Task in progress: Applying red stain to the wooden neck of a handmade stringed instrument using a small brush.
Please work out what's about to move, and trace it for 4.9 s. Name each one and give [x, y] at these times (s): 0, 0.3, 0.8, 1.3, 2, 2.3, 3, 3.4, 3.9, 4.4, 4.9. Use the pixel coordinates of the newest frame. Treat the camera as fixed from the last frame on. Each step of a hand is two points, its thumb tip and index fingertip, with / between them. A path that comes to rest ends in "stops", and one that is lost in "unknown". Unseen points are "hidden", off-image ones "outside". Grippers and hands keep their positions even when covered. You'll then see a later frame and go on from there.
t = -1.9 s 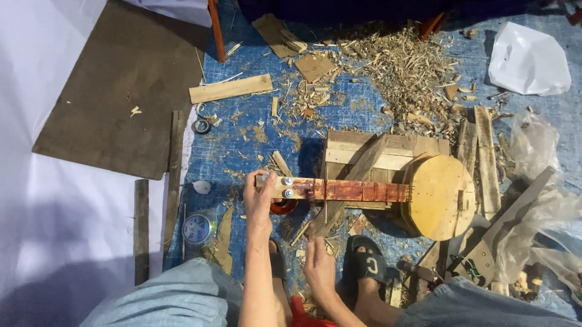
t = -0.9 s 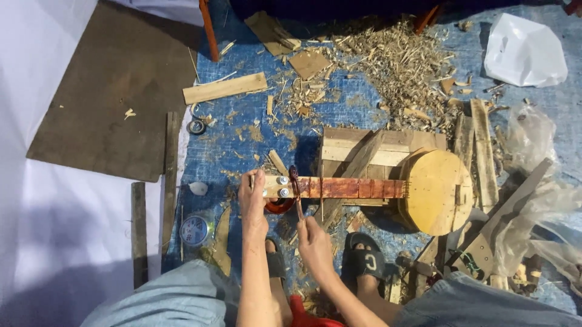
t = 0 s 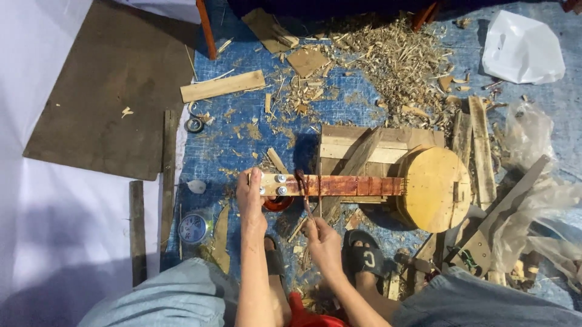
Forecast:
small stain brush: [306, 201] [301, 204] [315, 203] [318, 198] [328, 198] [329, 201] [348, 210] [321, 216] [323, 214] [328, 220] [321, 207]
right hand: [308, 224]/[303, 226] [305, 230]/[299, 231] [312, 228]/[306, 231] [317, 220]/[311, 226] [328, 223]/[324, 226] [332, 228]/[326, 233] [342, 235]/[334, 242] [317, 242]/[314, 242] [322, 238]/[316, 238] [325, 246]/[318, 255] [314, 234]/[310, 240]

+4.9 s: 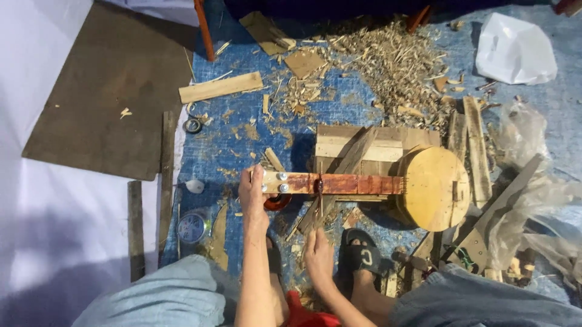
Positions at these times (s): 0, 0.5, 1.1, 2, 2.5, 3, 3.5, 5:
small stain brush: [319, 207] [303, 215] [304, 225] [308, 227] [297, 218] [306, 216] [297, 213] [307, 207]
left hand: [258, 168]/[264, 169] [259, 169]/[264, 170] [260, 165]/[265, 167] [272, 169]/[270, 166] [270, 169]/[269, 166] [269, 169]/[267, 166] [269, 168]/[267, 168] [264, 168]/[264, 168]
right hand: [312, 233]/[309, 240] [302, 240]/[300, 247] [304, 250]/[303, 254] [299, 254]/[294, 259] [295, 242]/[293, 250] [299, 240]/[298, 245] [297, 241]/[296, 253] [304, 235]/[301, 241]

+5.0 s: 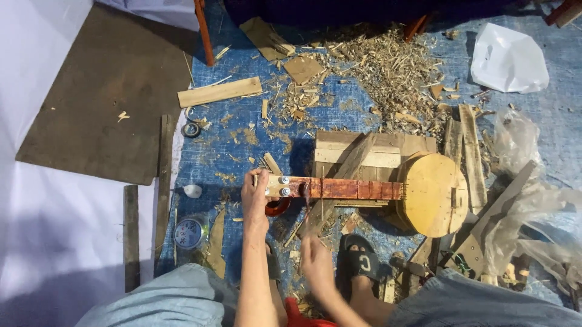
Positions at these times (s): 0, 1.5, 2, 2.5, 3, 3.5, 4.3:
small stain brush: [307, 213] [319, 209] [314, 203] [312, 214] [307, 206] [304, 207] [353, 205]
right hand: [305, 241]/[301, 247] [315, 235]/[312, 250] [312, 230]/[307, 243] [310, 237]/[311, 251] [309, 229]/[306, 242] [310, 234]/[307, 245] [350, 225]/[343, 237]

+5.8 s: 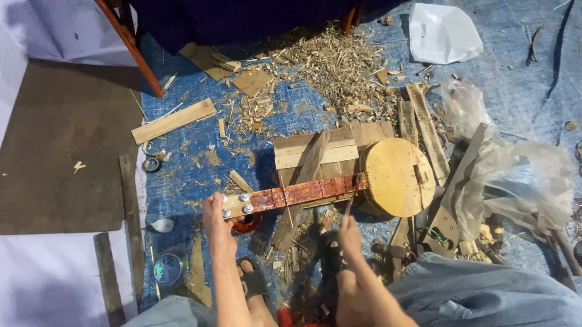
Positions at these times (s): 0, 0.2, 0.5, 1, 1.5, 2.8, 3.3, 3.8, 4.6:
small stain brush: [350, 202] [354, 203] [362, 197] [367, 204] [346, 229] [255, 235] [258, 241] [256, 210] [261, 228]
left hand: [216, 192]/[223, 195] [216, 192]/[223, 195] [216, 191]/[222, 194] [215, 195]/[222, 192] [215, 193]/[222, 190] [225, 203]/[223, 194] stops
right hand: [344, 216]/[340, 225] [349, 218]/[344, 229] [360, 213]/[357, 223] [368, 224]/[366, 232] [348, 243]/[348, 250] [257, 249]/[259, 252] [263, 263]/[265, 270] [261, 234]/[266, 245] [268, 255]/[274, 265]

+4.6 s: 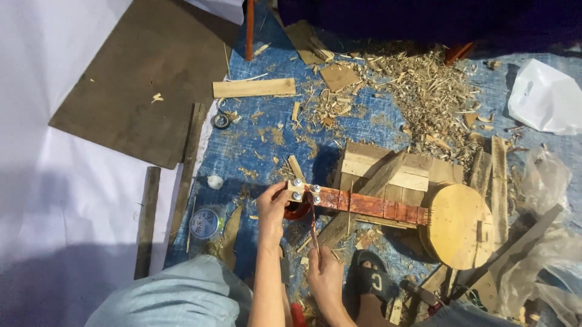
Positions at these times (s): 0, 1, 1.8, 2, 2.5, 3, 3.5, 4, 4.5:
small stain brush: [313, 224] [315, 216] [313, 225] [312, 214] [313, 230] [346, 242] [335, 222] [315, 210] [310, 233]
right hand: [313, 253]/[315, 264] [314, 240]/[305, 245] [320, 251]/[306, 255] [318, 238]/[307, 245] [315, 257]/[305, 263] [358, 270]/[349, 260] [347, 249]/[344, 248] [326, 235]/[322, 234] [322, 266]/[320, 247]

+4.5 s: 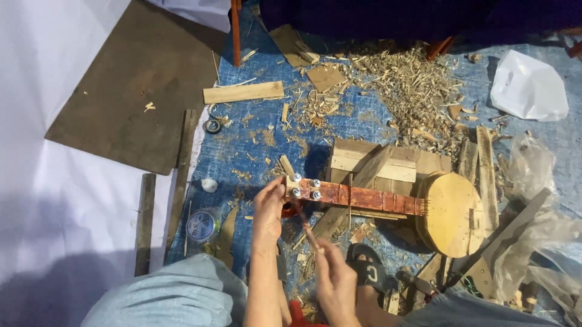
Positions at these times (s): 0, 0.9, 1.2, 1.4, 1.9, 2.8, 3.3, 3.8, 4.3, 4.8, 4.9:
small stain brush: [306, 227] [293, 220] [293, 218] [304, 242] [291, 222] [308, 225] [335, 203] [331, 184] [337, 184] [307, 199] [304, 194]
left hand: [284, 189]/[284, 177] [261, 184]/[282, 180] [261, 184]/[284, 180] [259, 184]/[284, 182] [260, 178]/[288, 178] [264, 180]/[293, 178] [264, 181]/[293, 180] [262, 178]/[292, 176] [265, 177]/[294, 175] stops
right hand: [318, 259]/[316, 241] [295, 251]/[292, 244] [296, 247]/[291, 244] [309, 267]/[306, 266] [293, 229]/[294, 231] [320, 257]/[317, 250] [357, 221]/[352, 217] [359, 187]/[358, 190] [364, 192]/[361, 189] [326, 236]/[316, 207] [319, 226]/[309, 193]

